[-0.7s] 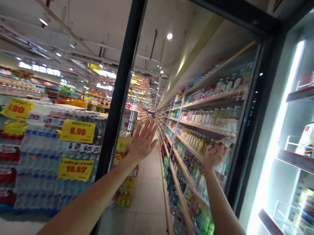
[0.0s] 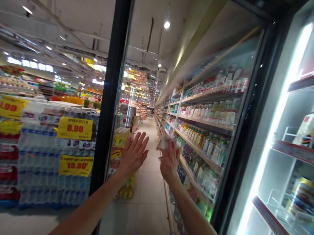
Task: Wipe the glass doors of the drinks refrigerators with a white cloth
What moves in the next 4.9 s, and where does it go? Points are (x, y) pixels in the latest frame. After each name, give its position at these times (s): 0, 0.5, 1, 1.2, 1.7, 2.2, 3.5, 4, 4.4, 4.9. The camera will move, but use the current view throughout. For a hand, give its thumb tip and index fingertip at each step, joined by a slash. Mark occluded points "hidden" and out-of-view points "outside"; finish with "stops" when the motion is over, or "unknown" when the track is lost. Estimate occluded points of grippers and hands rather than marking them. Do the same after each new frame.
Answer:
white cloth: (166, 143) (176, 146) (188, 143) (173, 145) (162, 137) (172, 115) (172, 116) (169, 126) (144, 103) (142, 108)
left hand: (146, 149)/(150, 137) (146, 149)/(149, 137) (146, 149)/(149, 137) (146, 149)/(149, 137) (146, 149)/(149, 137) (146, 149)/(149, 137) (175, 133)/(178, 123) (162, 140)/(171, 135) (150, 126)/(155, 116) (147, 129)/(154, 119)
right hand: (169, 155)/(167, 145) (177, 157)/(176, 148) (183, 154)/(185, 145) (176, 154)/(174, 144) (169, 146)/(166, 136) (169, 131)/(168, 120) (191, 132)/(196, 121) (192, 133)/(195, 122) stops

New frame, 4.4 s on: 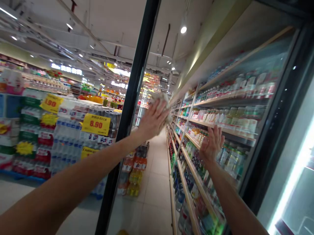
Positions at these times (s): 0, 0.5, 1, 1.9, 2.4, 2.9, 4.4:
white cloth: (160, 106) (158, 110) (183, 113) (169, 85) (155, 80) (161, 82) (238, 129)
left hand: (164, 127)/(170, 118) (161, 130)/(168, 121) (183, 135)/(189, 127) (175, 109)/(180, 97) (164, 103)/(167, 91) (169, 107)/(174, 95) (164, 134)/(165, 120)
right hand: (205, 138)/(209, 127) (206, 138)/(208, 128) (210, 141)/(216, 129) (212, 143)/(218, 131) (209, 142)/(212, 131) (210, 142)/(213, 131) (223, 134)/(230, 126)

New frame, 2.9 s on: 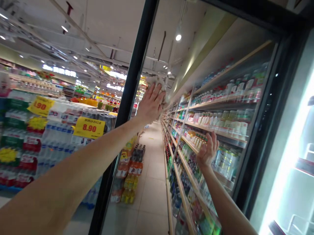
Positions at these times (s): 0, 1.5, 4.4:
white cloth: (157, 87) (230, 132) (240, 123)
left hand: (165, 111)/(169, 100) (160, 138)/(161, 124) (157, 140)/(159, 127)
right hand: (204, 145)/(207, 134) (216, 137)/(223, 130) (227, 125)/(235, 117)

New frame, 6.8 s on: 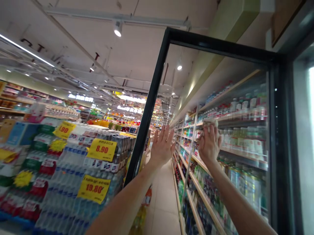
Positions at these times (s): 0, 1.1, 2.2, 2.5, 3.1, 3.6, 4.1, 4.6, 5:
white cloth: (210, 127) (203, 146) (185, 153) (247, 151) (195, 147) (197, 156) (191, 167) (186, 171) (181, 159)
left hand: (174, 142)/(173, 130) (174, 143)/(174, 131) (173, 143)/(173, 132) (172, 143)/(171, 132) (196, 157)/(197, 145) (197, 173)/(199, 163) (184, 178)/(194, 173) (177, 181)/(186, 176) (173, 171)/(179, 163)
right hand: (202, 138)/(205, 127) (197, 157)/(199, 145) (189, 164)/(186, 153) (232, 157)/(238, 148) (210, 158)/(218, 147) (210, 159)/(216, 148) (210, 160)/(215, 149) (208, 160)/(214, 148) (205, 165)/(208, 151)

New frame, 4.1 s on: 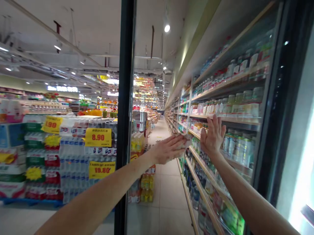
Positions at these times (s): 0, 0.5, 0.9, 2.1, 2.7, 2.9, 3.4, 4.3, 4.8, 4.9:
white cloth: (183, 140) (177, 144) (172, 134) (168, 117) (184, 140) (154, 111) (145, 122) (165, 108) (169, 110) (184, 130)
left hand: (176, 151)/(185, 145) (169, 155)/(178, 149) (164, 146)/(170, 138) (171, 132)/(175, 122) (177, 149)/(184, 143) (161, 122)/(164, 112) (150, 135)/(152, 124) (171, 122)/(174, 111) (173, 124)/(175, 112) (180, 144)/(187, 133)
right hand: (203, 129)/(208, 118) (201, 130)/(207, 117) (197, 135)/(200, 120) (202, 129)/(205, 119) (203, 129)/(205, 119) (203, 129)/(205, 119) (201, 130)/(205, 119) (204, 130)/(206, 120) stops

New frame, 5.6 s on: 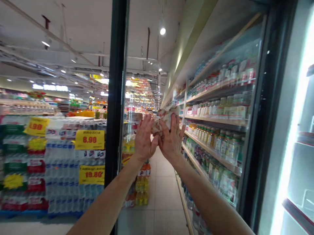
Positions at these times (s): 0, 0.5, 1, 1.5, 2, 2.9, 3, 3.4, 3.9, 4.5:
white cloth: (164, 119) (198, 126) (215, 149) (228, 159) (235, 165) (180, 150) (169, 161) (179, 161) (211, 143) (182, 148)
left hand: (155, 136)/(152, 120) (161, 134)/(163, 123) (161, 155)/(165, 144) (162, 169)/(163, 158) (161, 168)/(163, 157) (161, 169)/(162, 157) (160, 169)/(162, 157) (150, 167)/(151, 157) stops
right hand: (158, 134)/(159, 121) (190, 138)/(191, 129) (206, 156)/(206, 148) (219, 163)/(226, 154) (224, 170)/(228, 160) (180, 162)/(176, 153) (176, 169)/(169, 161) (182, 171)/(178, 160) (206, 154)/(205, 144) (185, 157)/(180, 148)

